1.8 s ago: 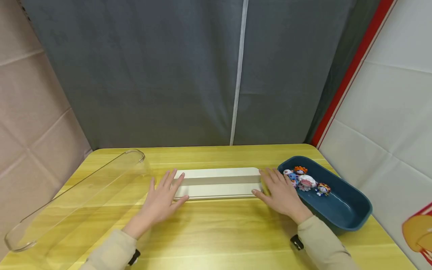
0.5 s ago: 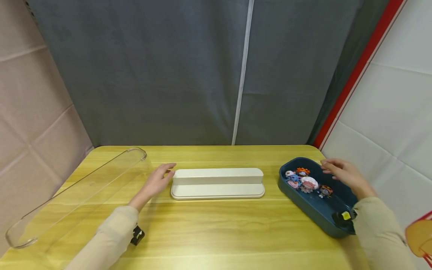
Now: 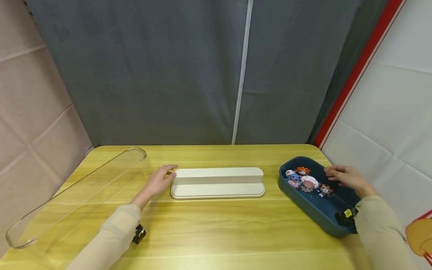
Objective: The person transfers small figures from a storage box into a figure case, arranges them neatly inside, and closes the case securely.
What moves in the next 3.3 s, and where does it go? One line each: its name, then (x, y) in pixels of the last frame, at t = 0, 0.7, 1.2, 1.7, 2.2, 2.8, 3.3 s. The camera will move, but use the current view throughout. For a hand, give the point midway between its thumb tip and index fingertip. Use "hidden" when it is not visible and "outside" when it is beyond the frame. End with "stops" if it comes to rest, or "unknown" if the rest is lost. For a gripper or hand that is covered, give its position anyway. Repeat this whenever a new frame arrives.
small figure with orange-brown hair and white-purple outfit: (325, 191) (325, 191) (324, 190) (324, 187) (327, 178) (321, 169) (305, 165)
right hand: (328, 170) (328, 186) (326, 190) (325, 187) (326, 178) (320, 167) (304, 164)

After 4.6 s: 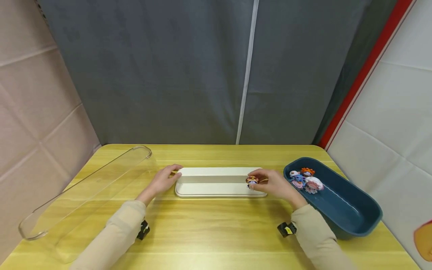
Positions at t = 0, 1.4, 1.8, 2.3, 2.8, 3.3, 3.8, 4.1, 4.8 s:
small figure with orange-brown hair and white-purple outfit: (252, 182) (215, 183) (209, 183) (202, 184) (198, 183) (194, 184) stops
right hand: (249, 182) (211, 185) (205, 185) (198, 186) (194, 184) (190, 185) stops

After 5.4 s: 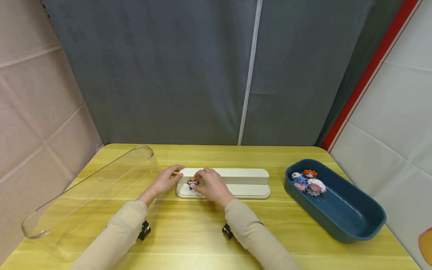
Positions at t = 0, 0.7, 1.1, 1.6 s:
right hand: (193, 185) (213, 183) (227, 182) (240, 184)

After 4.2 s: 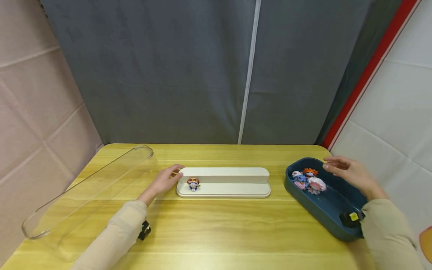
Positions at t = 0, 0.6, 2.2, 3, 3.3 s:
pink figure with large white hat: (316, 185) (316, 185) (317, 184) (324, 175) hidden
right hand: (328, 164) (324, 174) (320, 181) (329, 172) unknown

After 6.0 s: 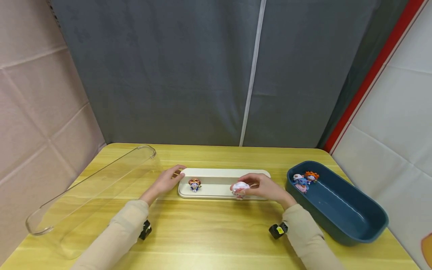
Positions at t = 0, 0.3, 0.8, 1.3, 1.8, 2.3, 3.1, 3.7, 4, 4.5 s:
pink figure with large white hat: (240, 189) (234, 189) (226, 188) (218, 186) (215, 184) stops
right hand: (239, 189) (234, 189) (224, 188) (217, 186) (214, 185) (213, 185) (214, 184) (216, 183) (225, 179) (240, 173)

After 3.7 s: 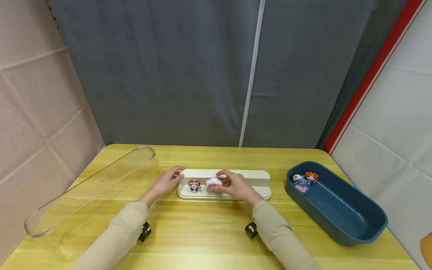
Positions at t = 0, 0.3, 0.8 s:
right hand: (216, 184) (225, 179) (239, 173)

